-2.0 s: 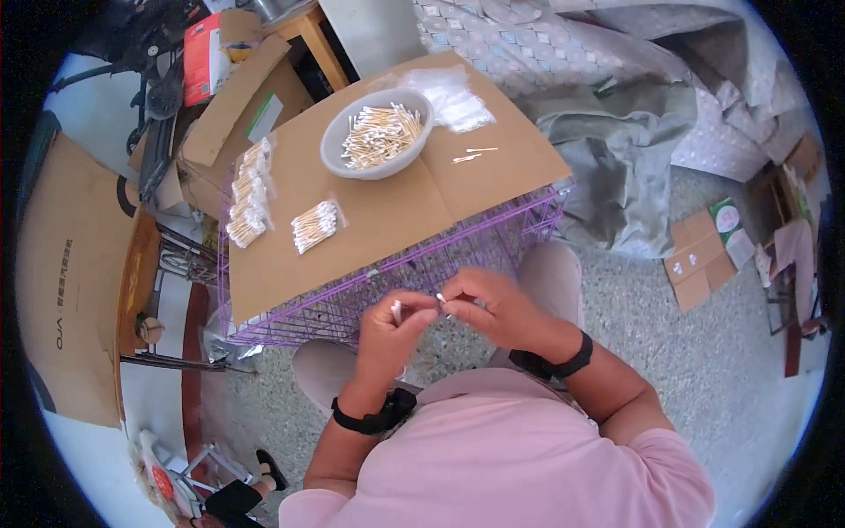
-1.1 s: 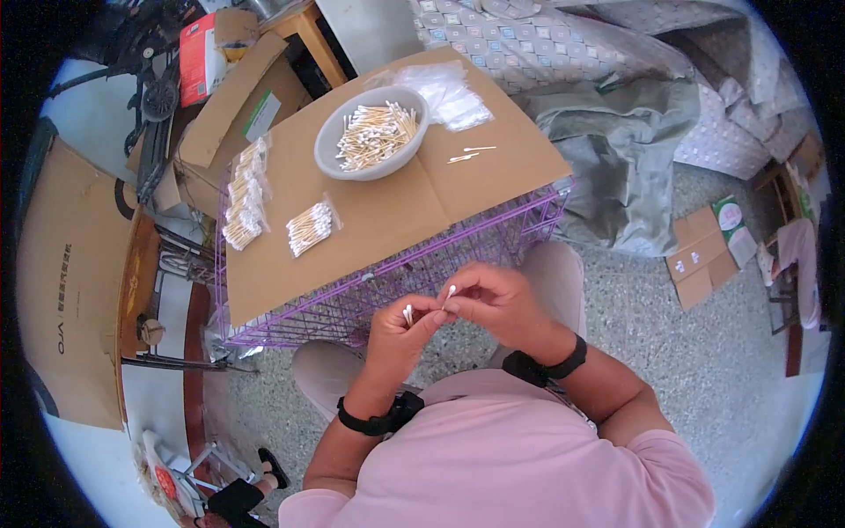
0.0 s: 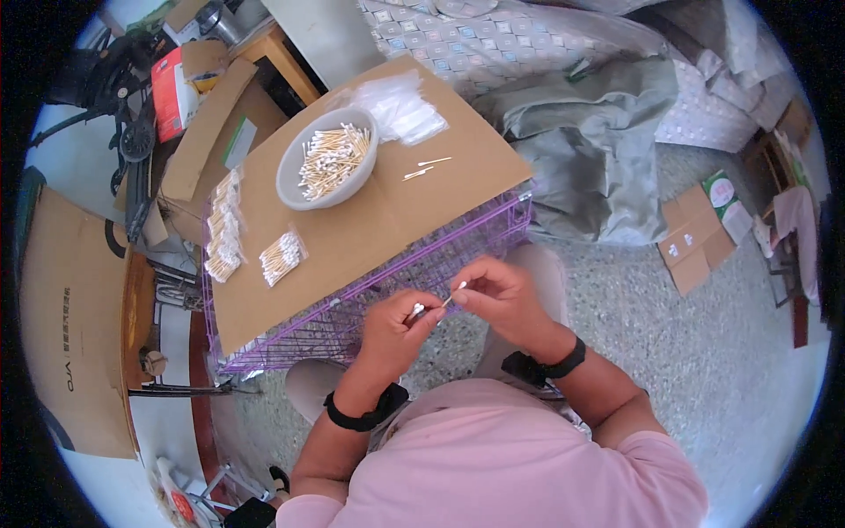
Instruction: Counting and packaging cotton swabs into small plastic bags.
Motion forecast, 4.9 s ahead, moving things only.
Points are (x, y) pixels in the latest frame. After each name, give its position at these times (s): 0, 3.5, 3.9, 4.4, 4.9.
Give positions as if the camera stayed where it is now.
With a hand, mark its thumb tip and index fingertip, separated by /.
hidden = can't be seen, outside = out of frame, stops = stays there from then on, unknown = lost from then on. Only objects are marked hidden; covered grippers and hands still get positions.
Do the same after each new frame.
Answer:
small bunch of cotton swabs: (416, 312) hidden hidden hidden (335, 305)
single cotton swab: (453, 294) (417, 336) (415, 356) (438, 323) (379, 296)
right hand: (456, 295)/(455, 289) (428, 357)/(428, 348) (423, 375)/(433, 357) (441, 340)/(456, 326) (407, 313)/(408, 300)

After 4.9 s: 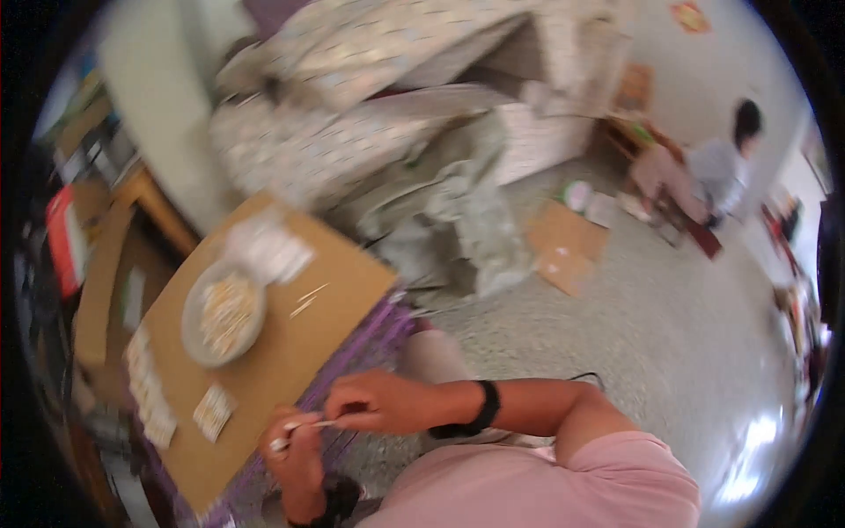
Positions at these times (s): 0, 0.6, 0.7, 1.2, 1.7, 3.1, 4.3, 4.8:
small bunch of cotton swabs: (280, 444) (222, 416) (225, 419) (251, 421) (254, 413) (248, 391) (271, 384) (254, 391)
left hand: (299, 425)/(308, 424) (222, 409)/(240, 409) (225, 411)/(242, 411) (255, 412)/(263, 405) (257, 404)/(267, 396) (260, 378)/(261, 368) (284, 377)/(279, 376) (272, 379)/(271, 377)
right hand: (340, 428)/(336, 419) (256, 326)/(252, 316) (250, 317)/(246, 309) (253, 329)/(249, 324) (246, 321)/(247, 315) (285, 374)/(287, 367) (284, 368)/(285, 361) (283, 379)/(288, 374)

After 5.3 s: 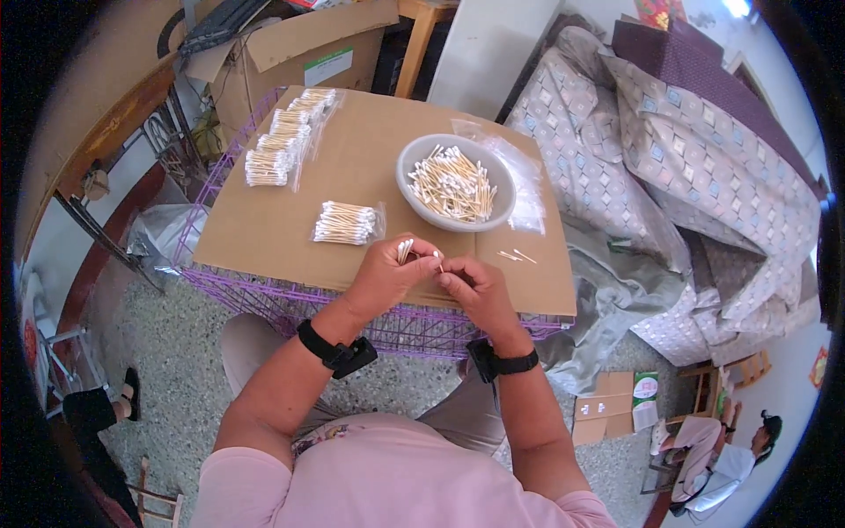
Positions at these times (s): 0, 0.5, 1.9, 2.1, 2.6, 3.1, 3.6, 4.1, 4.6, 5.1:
small bunch of cotton swabs: (404, 249) (401, 251) (416, 266) (417, 257) (422, 250) (420, 248) (413, 252) (429, 268) (442, 281) (431, 275)
left hand: (436, 263)/(435, 260) (433, 260)/(435, 259) (437, 275)/(434, 269) (437, 266)/(438, 262) (431, 252)/(445, 253) (435, 252)/(452, 251) (426, 254)/(444, 253) (434, 271)/(435, 243) (448, 288)/(459, 258) (433, 282)/(431, 283)
right hand: (441, 279)/(443, 273) (441, 281)/(444, 273) (446, 276)/(452, 274) (455, 272)/(457, 270) (454, 268)/(452, 269) (441, 272)/(439, 265) (436, 280)/(434, 272) (440, 279)/(442, 263) (442, 289)/(439, 275) (451, 272)/(449, 268)

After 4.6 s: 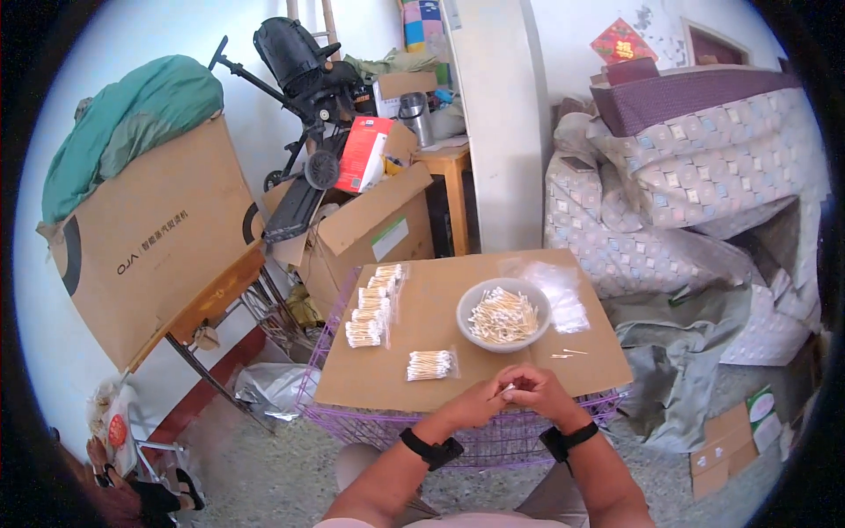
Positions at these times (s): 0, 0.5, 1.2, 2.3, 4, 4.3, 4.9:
small plastic bag of cotton swabs: (430, 364) (430, 364) (430, 364) (430, 364) (430, 364) (444, 381) (444, 380)
small bunch of cotton swabs: (507, 388) (500, 387) (502, 385) (495, 389) (489, 390) (490, 390) (481, 363)
left hand: (514, 392)/(520, 368) (502, 391)/(503, 393) (500, 389)/(500, 393) (417, 483)/(413, 472) (458, 361)/(470, 360) (463, 365)/(465, 367) (456, 364)/(458, 361)
right hand: (506, 394)/(502, 384) (515, 381)/(513, 378) (513, 381)/(511, 380) (509, 386)/(507, 386) (507, 386)/(505, 385) (506, 386)/(505, 386) (498, 363)/(496, 365)

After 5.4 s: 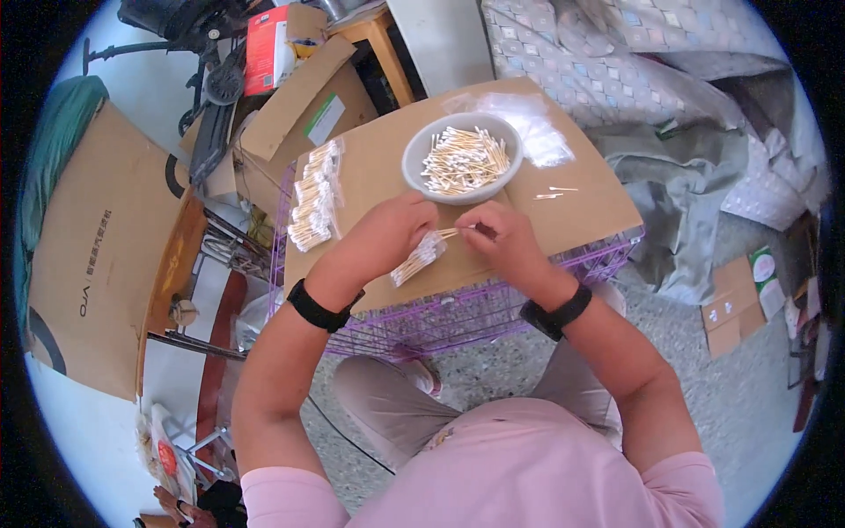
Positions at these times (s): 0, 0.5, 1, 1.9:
small plastic bag of cotton swabs: (419, 257) (429, 260) (431, 262) (437, 264)
left hand: (427, 230)/(427, 225) (435, 233)/(440, 227) (443, 236)/(442, 230) (447, 233)/(446, 229)

